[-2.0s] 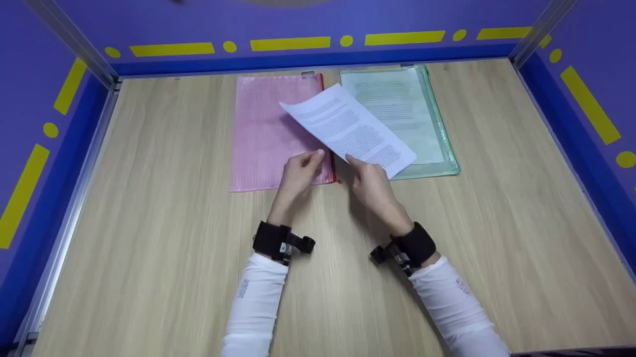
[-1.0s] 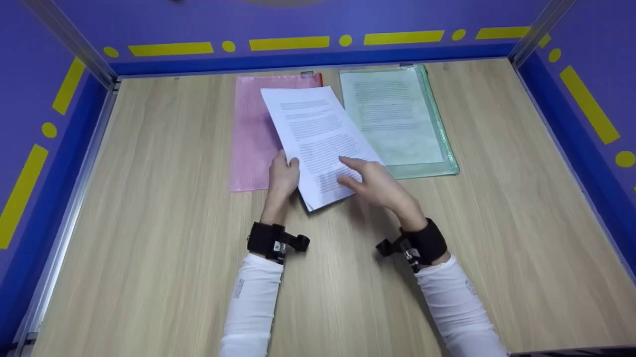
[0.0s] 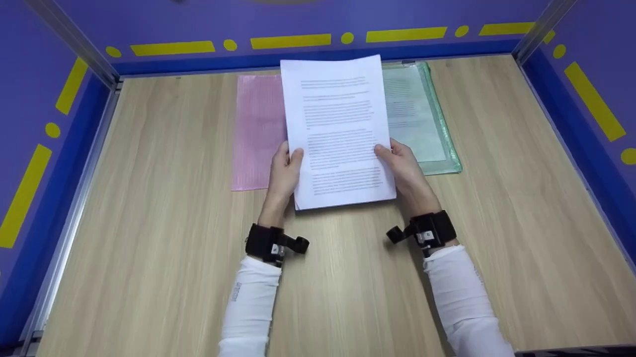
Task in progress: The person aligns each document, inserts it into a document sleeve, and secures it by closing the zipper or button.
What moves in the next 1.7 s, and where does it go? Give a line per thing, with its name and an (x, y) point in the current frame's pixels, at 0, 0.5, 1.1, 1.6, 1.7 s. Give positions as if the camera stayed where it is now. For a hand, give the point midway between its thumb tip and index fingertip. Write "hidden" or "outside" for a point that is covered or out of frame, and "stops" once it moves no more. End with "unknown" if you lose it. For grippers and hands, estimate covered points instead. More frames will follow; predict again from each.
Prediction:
stack of white printed paper: (338, 132) (344, 124) (352, 128) (368, 120) (373, 119)
left hand: (306, 149) (312, 151) (318, 155) (313, 154) (312, 157)
right hand: (377, 146) (380, 141) (384, 146) (399, 141) (402, 140)

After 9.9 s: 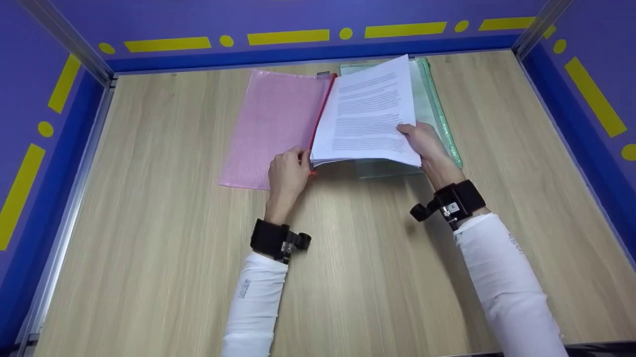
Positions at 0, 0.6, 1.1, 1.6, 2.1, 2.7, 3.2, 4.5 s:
stack of white printed paper: (366, 116) (365, 119) (362, 121) (349, 124) (353, 123) (344, 124) (342, 127) (312, 123)
right hand: (398, 129) (399, 129) (393, 129) (379, 132) (387, 129) (377, 133) (388, 136) (357, 137)

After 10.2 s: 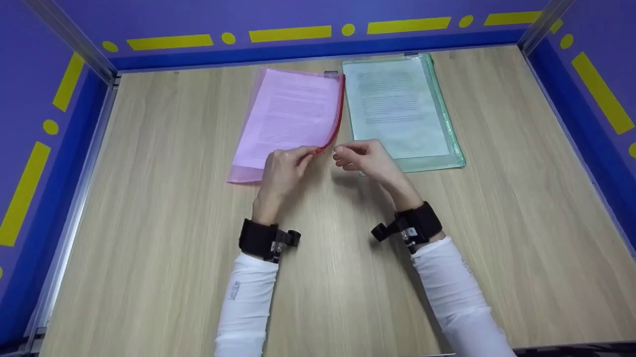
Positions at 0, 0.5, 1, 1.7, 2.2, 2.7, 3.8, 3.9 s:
stack of white printed paper: (291, 117) (291, 118) (292, 119) (291, 119) (291, 119) (292, 119) (331, 112) (333, 112)
pink document sleeve with red zipper: (290, 121) (290, 122) (291, 123) (290, 123) (290, 123) (291, 123) (329, 113) (331, 113)
right hand: (339, 155) (328, 164) (329, 166) (330, 165) (336, 158) (340, 151) (386, 135) (387, 135)

